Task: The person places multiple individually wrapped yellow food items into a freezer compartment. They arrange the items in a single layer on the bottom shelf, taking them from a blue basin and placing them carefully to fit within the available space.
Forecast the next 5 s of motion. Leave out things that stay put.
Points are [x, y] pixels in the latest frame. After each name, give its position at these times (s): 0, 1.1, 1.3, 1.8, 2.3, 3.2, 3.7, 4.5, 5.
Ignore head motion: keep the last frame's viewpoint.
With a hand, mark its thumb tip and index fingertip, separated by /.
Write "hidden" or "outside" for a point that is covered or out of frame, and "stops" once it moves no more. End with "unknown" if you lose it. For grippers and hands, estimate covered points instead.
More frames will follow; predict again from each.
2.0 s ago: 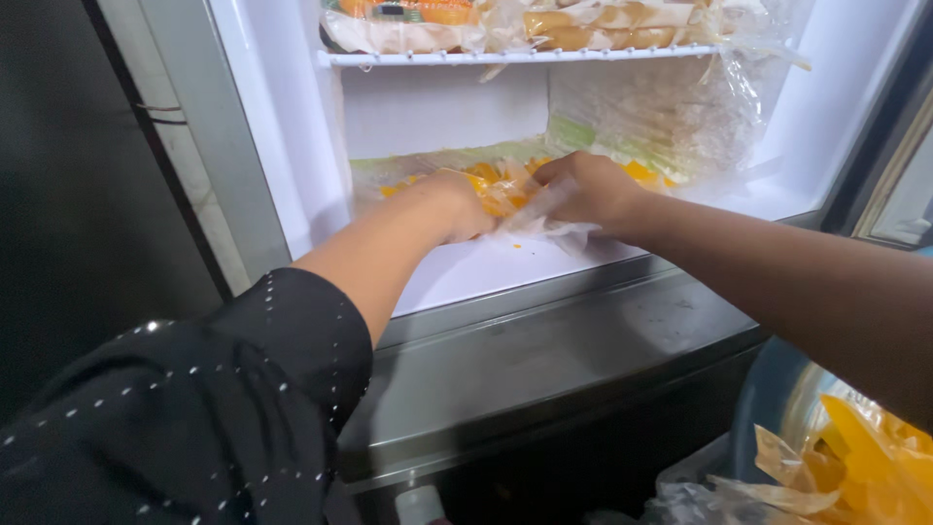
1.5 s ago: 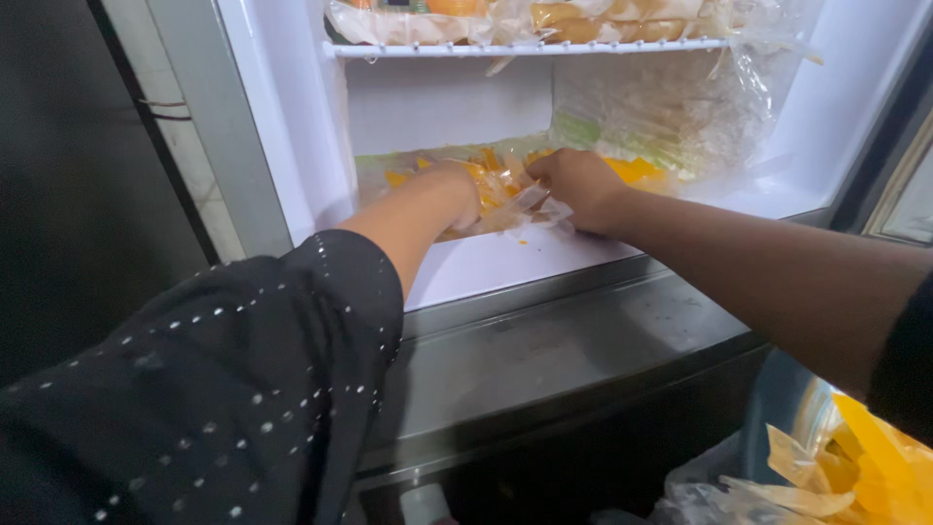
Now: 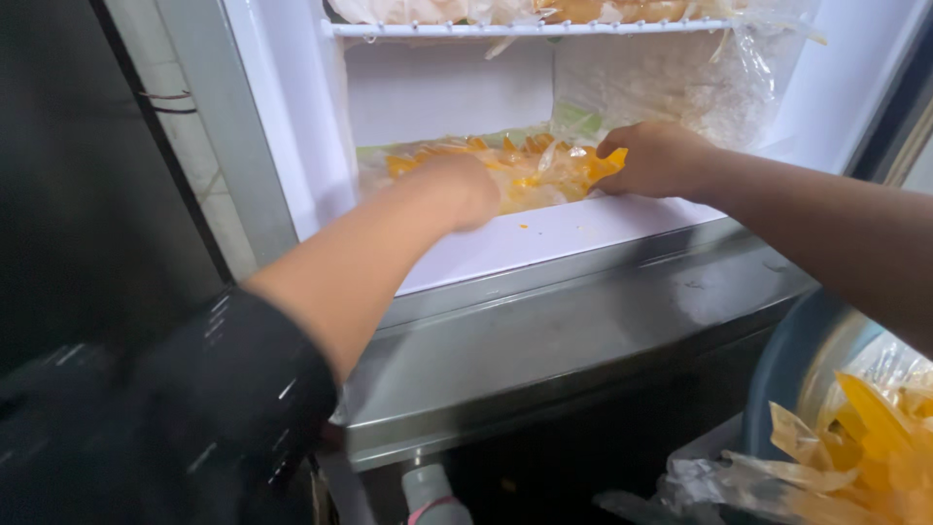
bunch of yellow ice pops in clear wrappers: [528, 172] [471, 156] [482, 138] stops
wrapped yellow ice pop: hidden [505, 126] [517, 118] [558, 110] [489, 104] [489, 104] [489, 104] hidden hidden
wrapped yellow ice pop: hidden hidden hidden hidden hidden [578, 120] [527, 118] hidden hidden
wrapped yellow ice pop: hidden hidden hidden hidden hidden hidden hidden [550, 104] [513, 110]
left hand: [493, 189]/[477, 199] [484, 257]/[446, 236] [487, 249]/[449, 228] [492, 241]/[453, 223] stops
right hand: [598, 193]/[603, 155] [553, 152]/[542, 152] [569, 125]/[559, 122] [601, 112]/[603, 116] [558, 130]/[564, 121] [578, 103]/[580, 110] [555, 143]/[563, 130] [589, 94]/[584, 97] [562, 77]/[569, 63]

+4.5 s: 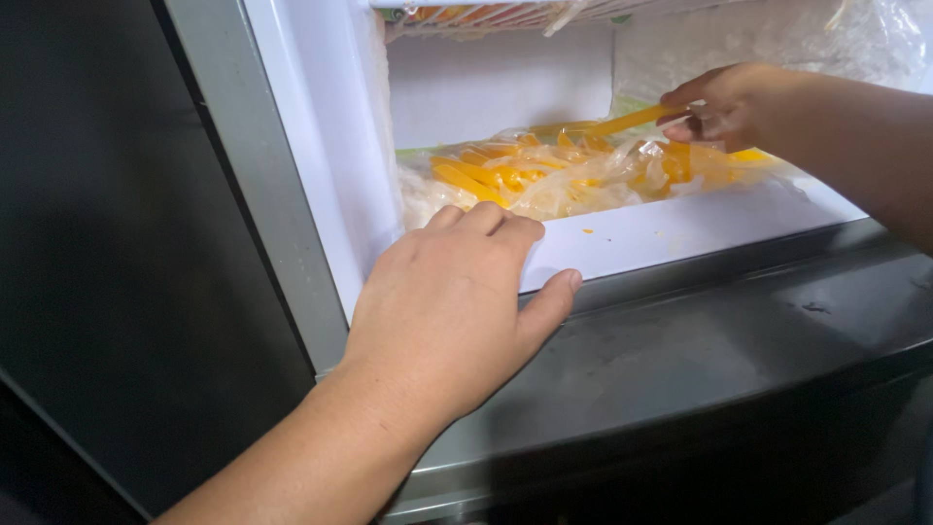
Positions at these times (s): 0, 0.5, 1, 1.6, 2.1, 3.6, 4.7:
wrapped yellow ice pop: [634, 118] [591, 129] [591, 129] hidden hidden hidden hidden
wrapped yellow ice pop: hidden hidden hidden [631, 115] [573, 127] hidden hidden
right hand: [675, 100]/[668, 104] [643, 83]/[650, 67] [644, 160]/[613, 158] [663, 87]/[653, 82] [606, 156]/[614, 143] [612, 125]/[602, 122] [636, 44]/[616, 68]

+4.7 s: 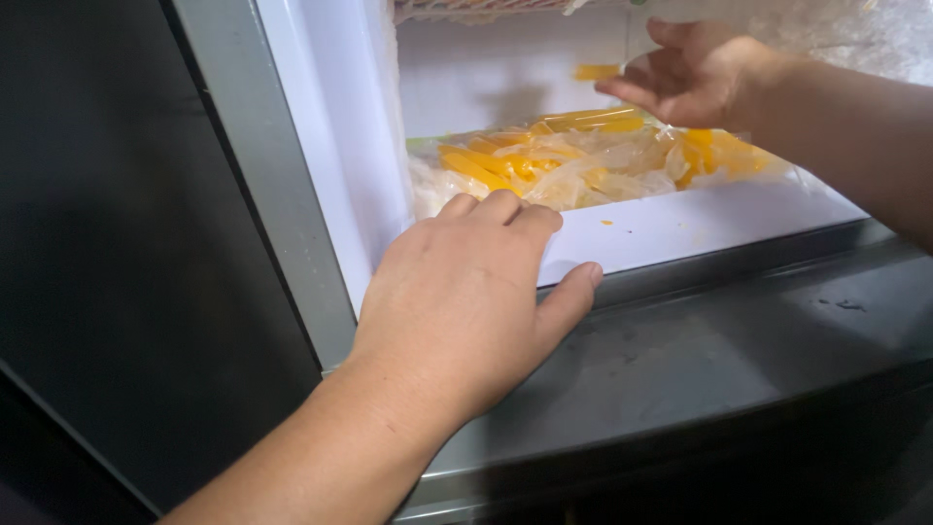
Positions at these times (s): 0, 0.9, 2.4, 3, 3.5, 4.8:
right hand: [660, 28]/[639, 54] [598, 142]/[610, 144] [580, 168]/[569, 143] [642, 54]/[630, 51] [608, 162]/[571, 144] [629, 150]/[632, 136]

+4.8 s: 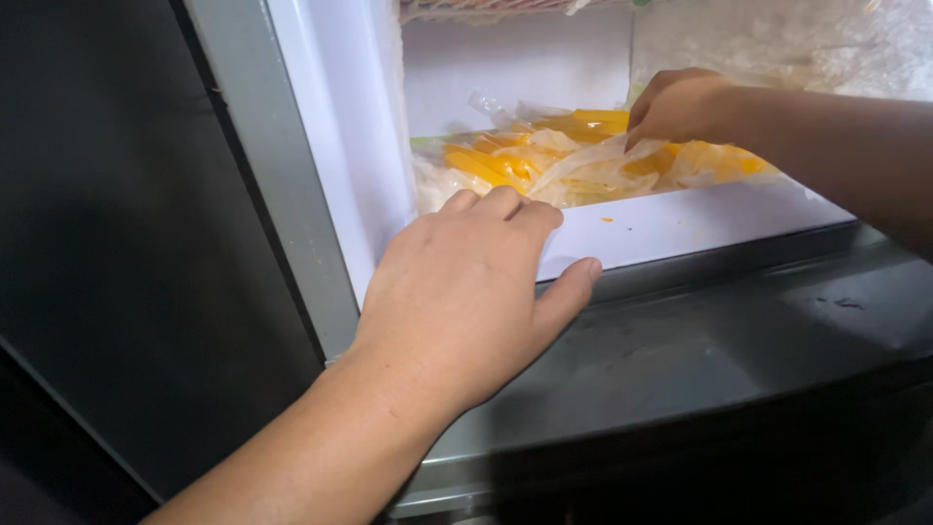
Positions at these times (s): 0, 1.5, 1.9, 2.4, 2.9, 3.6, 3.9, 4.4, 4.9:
bunch of yellow ice pops in clear wrappers: [574, 155] [575, 162] [591, 170] [581, 166] [568, 169] [573, 169] [575, 167] [586, 162] [585, 165]
wrapped yellow ice pop: hidden hidden hidden hidden hidden hidden [614, 134] [642, 114] [615, 126]
left hand: [587, 274]/[534, 246] [573, 191]/[530, 202] [580, 177]/[542, 183] [522, 145]/[499, 142] [513, 142]/[491, 130] [529, 122]/[503, 94] [527, 155]/[494, 146] [510, 151]/[481, 143] [514, 145]/[488, 139]
right hand: [630, 149]/[633, 135] [613, 172]/[579, 152] [604, 130]/[603, 130] [614, 126]/[599, 118] [634, 175]/[594, 155] [635, 169]/[586, 162] [624, 148]/[602, 155] [676, 87]/[665, 93] [644, 55]/[634, 67]

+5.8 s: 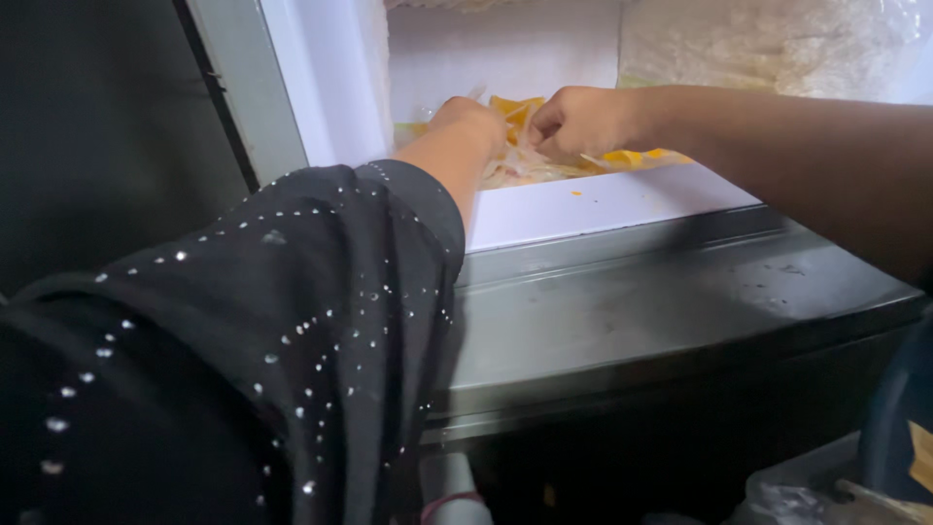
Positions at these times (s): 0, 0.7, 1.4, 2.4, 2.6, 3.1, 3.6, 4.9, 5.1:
bunch of yellow ice pops in clear wrappers: [525, 139] [527, 125] [557, 128] [566, 129] [570, 129] [572, 126] [562, 127] [547, 131] [549, 129]
left hand: [496, 124]/[477, 119] [528, 153]/[500, 120] [515, 134]/[491, 125] [511, 141]/[494, 135] [507, 142]/[492, 135] [510, 141]/[495, 131] [506, 32]/[510, 84] [434, 67]/[498, 119] [435, 71]/[497, 123]
right hand: [545, 160]/[538, 159] [547, 159]/[535, 147] [612, 162]/[614, 171] [681, 114]/[663, 113] [729, 138]/[732, 139] [709, 149]/[689, 133] [620, 148]/[602, 153] [579, 164]/[579, 164] [592, 132]/[589, 136]

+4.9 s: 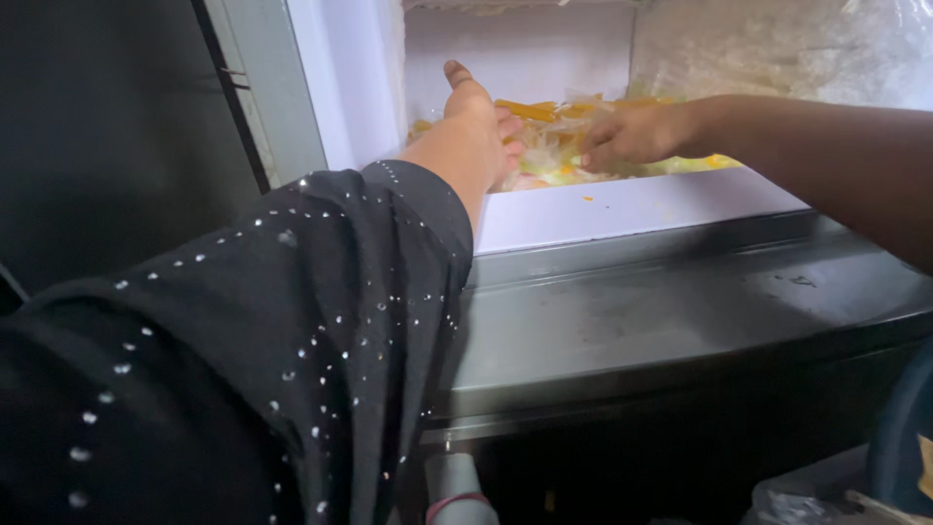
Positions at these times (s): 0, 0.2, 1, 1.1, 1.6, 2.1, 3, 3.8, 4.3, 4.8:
bunch of yellow ice pops in clear wrappers: [557, 128] [559, 126] [577, 123] [577, 123] [583, 119] [557, 125] [528, 112] [573, 114] [577, 126] [594, 131]
left hand: [447, 60]/[508, 115] [448, 64]/[507, 119] [464, 61]/[507, 108] [462, 59]/[504, 106] [464, 53]/[504, 96] [462, 58]/[504, 108] [464, 49]/[487, 99] [473, 47]/[492, 101] [472, 60]/[508, 111] [502, 70]/[542, 114]
right hand: [588, 163]/[587, 163] [602, 132]/[598, 136] [719, 64]/[691, 112] [737, 65]/[703, 107] [762, 78]/[732, 123] [617, 78]/[600, 113] [520, 64]/[498, 107] [638, 132]/[628, 131] [653, 134]/[631, 119] [734, 147]/[726, 146]

